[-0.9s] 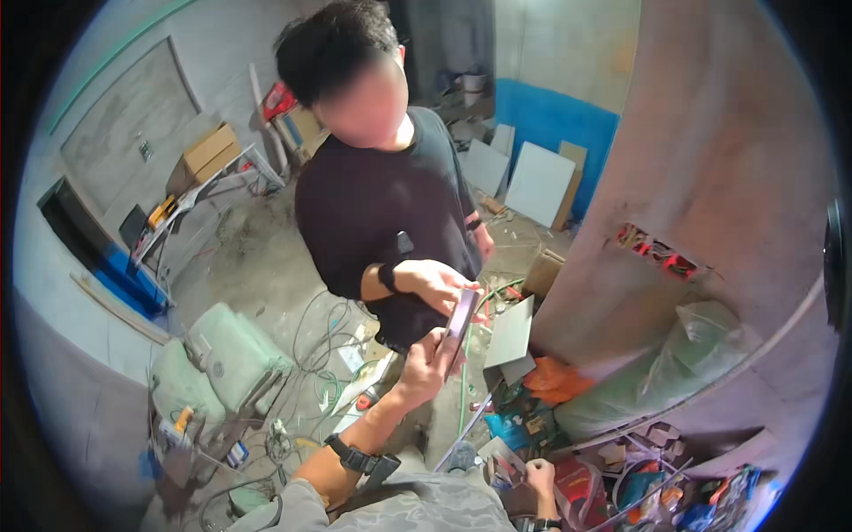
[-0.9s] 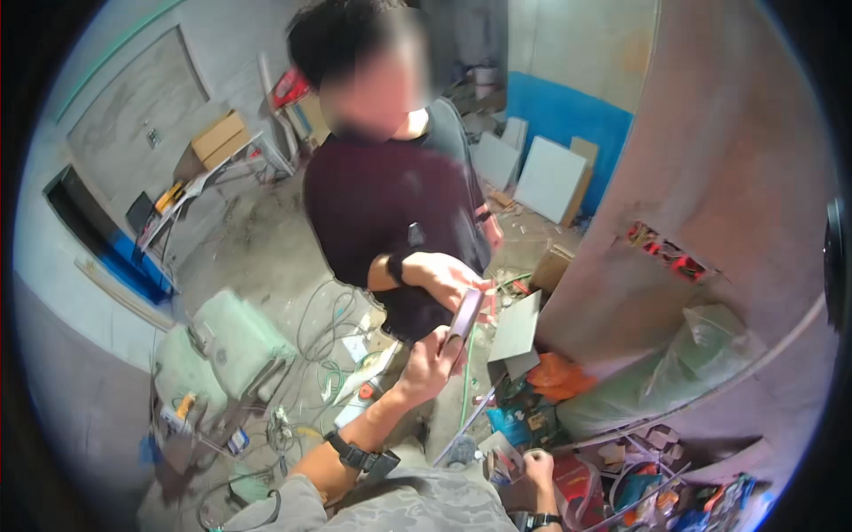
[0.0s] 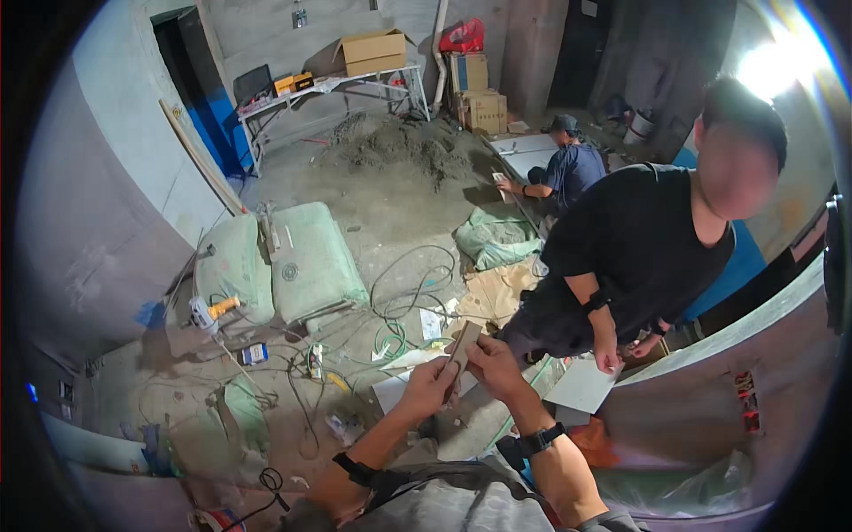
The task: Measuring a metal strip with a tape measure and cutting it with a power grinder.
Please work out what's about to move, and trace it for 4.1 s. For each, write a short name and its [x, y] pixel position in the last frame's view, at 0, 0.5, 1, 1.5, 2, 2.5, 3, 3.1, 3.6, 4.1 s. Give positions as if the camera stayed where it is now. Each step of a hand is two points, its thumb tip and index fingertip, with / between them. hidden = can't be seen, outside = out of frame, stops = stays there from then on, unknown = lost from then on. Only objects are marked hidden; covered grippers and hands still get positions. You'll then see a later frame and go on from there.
short metal channel strip: [459, 355] [426, 287] [406, 193] [393, 118] [371, 83] [343, 66] [329, 60] [324, 61] [285, 65] [256, 75]
left hand: [454, 360]/[459, 378] [415, 284]/[411, 288] [407, 196]/[398, 198] [392, 112]/[389, 116] [367, 82]/[365, 83] [344, 64]/[343, 69] [330, 58]/[328, 64] [326, 59]/[324, 64] [286, 59]/[284, 60] [257, 72]/[256, 74]
right hand: [469, 342]/[455, 342] [431, 276]/[430, 287] [406, 193]/[408, 196] [395, 123]/[397, 127] [367, 87]/[371, 91] [346, 65]/[350, 70] [329, 59]/[331, 62] [325, 61]/[327, 64] [290, 67]/[287, 69] [259, 71]/[259, 78]

